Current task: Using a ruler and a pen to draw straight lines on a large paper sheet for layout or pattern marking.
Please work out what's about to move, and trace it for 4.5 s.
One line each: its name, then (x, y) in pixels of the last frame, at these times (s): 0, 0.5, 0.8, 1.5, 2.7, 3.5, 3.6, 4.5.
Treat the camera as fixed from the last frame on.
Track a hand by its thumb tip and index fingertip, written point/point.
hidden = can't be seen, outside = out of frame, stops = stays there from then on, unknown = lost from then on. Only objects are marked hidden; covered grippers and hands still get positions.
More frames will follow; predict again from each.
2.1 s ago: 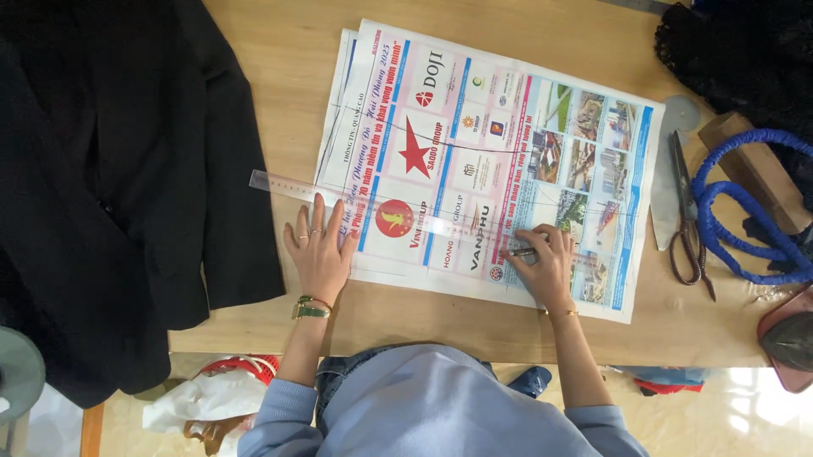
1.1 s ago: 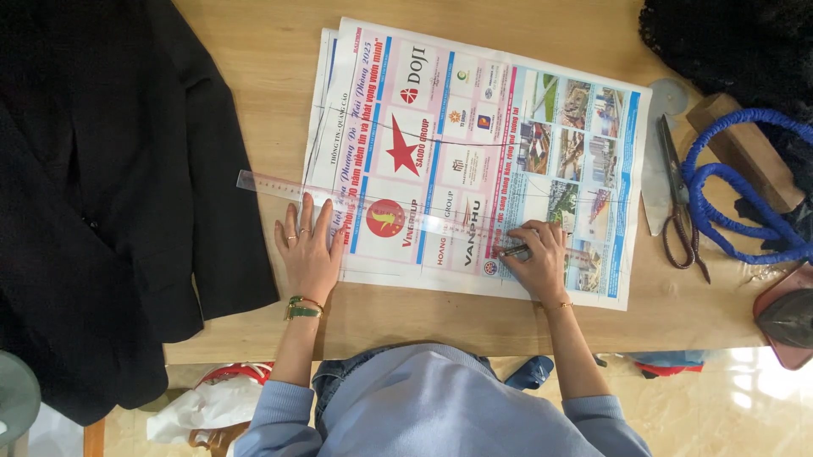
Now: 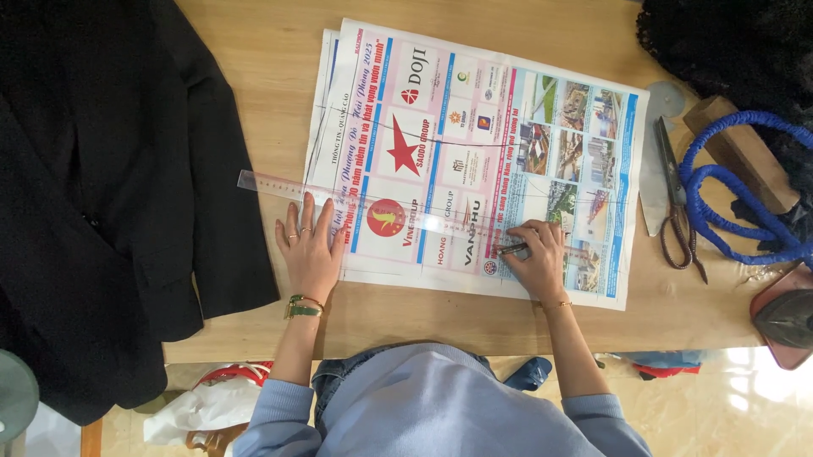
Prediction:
black pen: (513, 249) (513, 249) (512, 249) (512, 249) (364, 174) (502, 210) (502, 220) (535, 241)
left hand: (342, 231)/(332, 205) (342, 231)/(333, 203) (341, 231)/(332, 203) (347, 221)/(331, 203) (408, 251)/(394, 220) (404, 247)/(395, 214) (409, 250)/(399, 216) (408, 251)/(401, 221)
right hand: (498, 246)/(510, 232) (498, 246)/(510, 234) (497, 247)/(510, 233) (497, 244)/(509, 232) (341, 181)/(345, 181) (492, 201)/(482, 197) (506, 218)/(491, 206) (518, 236)/(533, 219)

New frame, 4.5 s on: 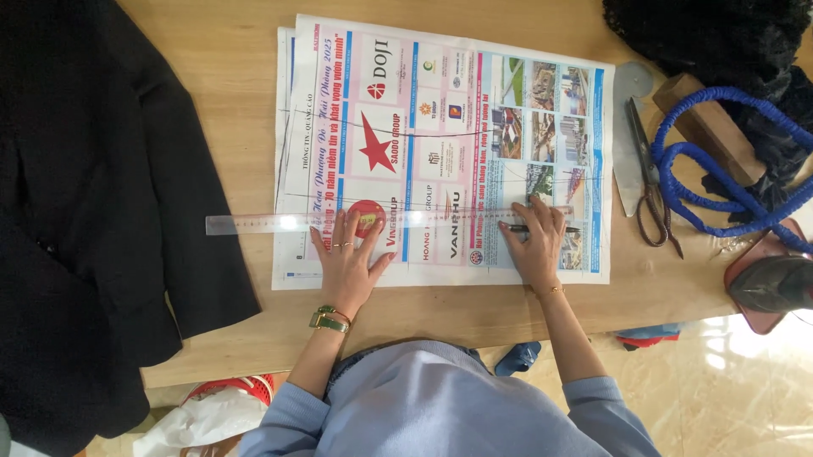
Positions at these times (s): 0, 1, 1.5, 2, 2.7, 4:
clear ruler with red markings: (390, 218) (391, 218) (422, 226) (454, 217) (393, 217) (390, 218)
black pen: (518, 228) (518, 228) (516, 230) (522, 232) (439, 194) (495, 201)
left hand: (393, 252)/(382, 222) (394, 253)/(384, 222) (421, 248)/(411, 229) (432, 256)/(422, 225) (442, 265)/(424, 222) (441, 260)/(428, 223)
right hand: (501, 224)/(514, 206) (503, 223)/(514, 206) (516, 219)/(524, 203) (520, 228)/(523, 210) (428, 196)/(430, 196) (478, 198)/(481, 201)

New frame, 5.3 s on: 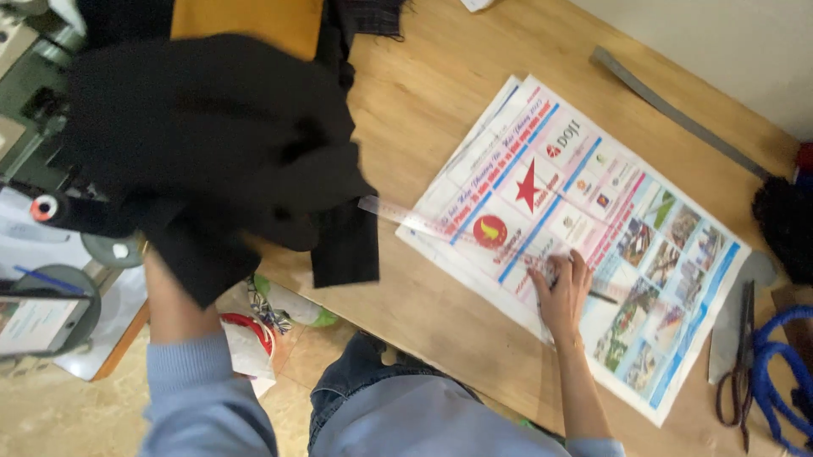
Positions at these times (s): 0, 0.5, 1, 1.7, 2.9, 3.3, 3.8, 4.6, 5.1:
clear ruler with red markings: (495, 253) (514, 267) (514, 267) (514, 267) (514, 267) (514, 267) (514, 267) (514, 267) (505, 254)
black pen: (592, 293) (587, 298) (587, 298) (587, 298) (587, 298) (587, 298) (587, 298) (571, 289) (561, 258)
black jacket: (222, 146) (300, 232) (220, 298) (280, 453) (401, 411) (381, 403) (428, 405) hidden hidden
wooden drawer: hidden (399, 391) (378, 369) outside (321, 405) (336, 396) (340, 384) (410, 390) hidden
left hand: (133, 142)/(138, 134) (353, 252)/(268, 207) (219, 333)/(195, 323) outside/(217, 438) (385, 375)/(383, 362) (324, 429)/(295, 419) (391, 361)/(402, 345) (370, 356)/(386, 340) (431, 318)/(428, 304)
right hand: (534, 272)/(551, 260) (424, 426)/(414, 396) (352, 393)/(351, 356) outside (437, 449)/(434, 423) (423, 421)/(422, 408) outside/(459, 433) (587, 298)/(575, 284) (541, 271)/(556, 248)

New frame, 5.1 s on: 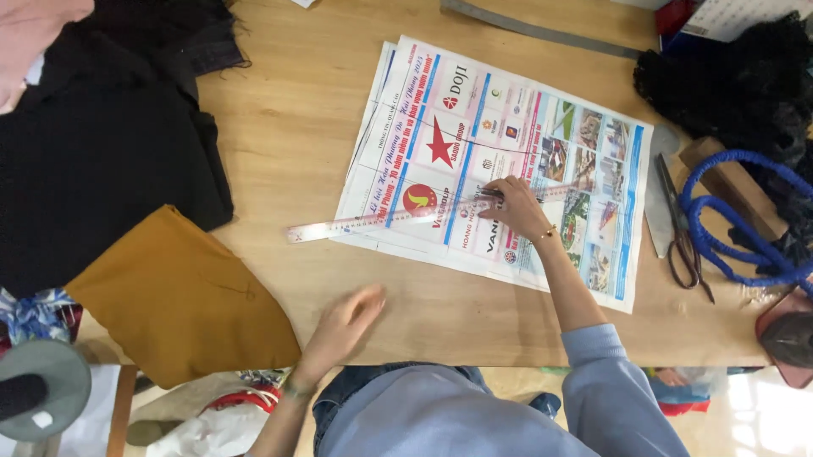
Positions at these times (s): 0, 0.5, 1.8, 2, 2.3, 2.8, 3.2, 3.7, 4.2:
clear ruler with red markings: (438, 212) (561, 223) (522, 223) (528, 245) (513, 237) (507, 238) (534, 250) (485, 240) (490, 246)
black pen: (493, 196) (566, 240) (563, 283) (563, 303) (551, 295) (546, 288) (554, 290) (523, 282) (551, 286)
mustard yellow fabric piece: (178, 302) (172, 297) (278, 47) (283, 66) (280, 76) (265, 15) stops
left hand: (387, 300)/(383, 288) (257, 261)/(196, 258) (367, 128)/(332, 75) (302, 152)/(239, 120) (219, 97)/(217, 103) (272, 19)/(263, 17) (369, 111)/(356, 100) (380, 186)/(361, 181) (351, 186)/(341, 171)
right hand: (480, 215)/(485, 188) (560, 243)/(560, 227) (559, 273)/(557, 266) (560, 301)/(557, 288) (547, 280)/(546, 280) (540, 273)/(541, 273) (549, 288)/(551, 277) (515, 266)/(515, 265) (537, 268)/(538, 268)

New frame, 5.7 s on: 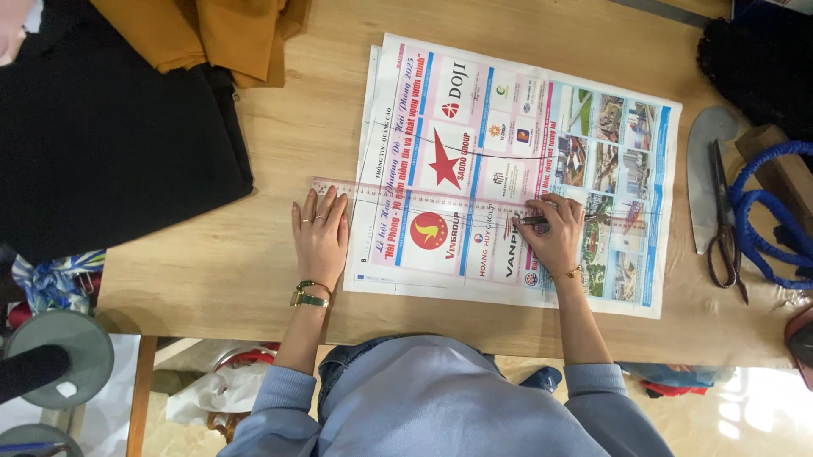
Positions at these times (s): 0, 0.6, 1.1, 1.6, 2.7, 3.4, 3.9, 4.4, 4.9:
clear ruler with red markings: (478, 206) (475, 206) (477, 204) (485, 205) (482, 204) (472, 204) (471, 221) stops
black pen: (533, 221) (533, 221) (536, 220) (426, 230) (492, 230) (538, 232) (547, 247) (555, 253) (556, 253)
left hand: (344, 214)/(347, 196) (344, 214)/(347, 196) (345, 212)/(347, 197) (376, 188)/(412, 198) (397, 195)/(426, 200) (420, 199)/(422, 200) (481, 269)/(483, 224) stops
right hand: (515, 219)/(528, 204) (516, 217)/(528, 203) (518, 216)/(530, 199) (423, 231)/(416, 226) (487, 228)/(485, 223) (518, 221)/(517, 204) (522, 248)/(542, 227) (534, 245)/(554, 232) (535, 243)/(555, 231)

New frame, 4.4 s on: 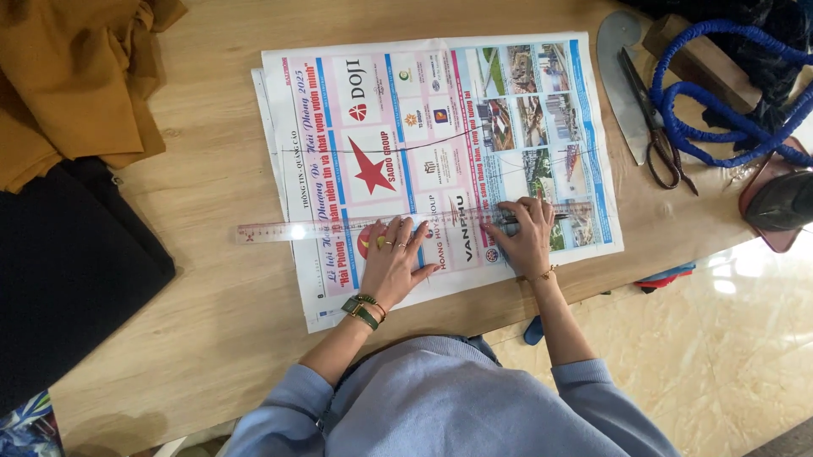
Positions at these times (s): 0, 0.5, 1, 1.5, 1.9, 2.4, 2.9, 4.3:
clear ruler with red markings: (413, 222) (414, 221) (414, 220) (413, 221) (415, 221) (406, 222) (459, 221) (418, 219)
black pen: (507, 226) (508, 226) (508, 225) (508, 226) (508, 225) (512, 224) (541, 224) (462, 198)
left hand: (438, 265)/(426, 224) (438, 264)/(427, 223) (439, 264)/(427, 222) (438, 264)/(427, 222) (438, 264)/(427, 222) (439, 263)/(427, 222) (453, 259)/(432, 220) (461, 266)/(442, 221)
right hand: (484, 224)/(500, 206) (485, 223)/(501, 204) (486, 222)/(503, 202) (486, 223)/(504, 202) (485, 222)/(503, 202) (492, 218)/(504, 200) (540, 214)/(540, 201) (451, 199)/(455, 203)

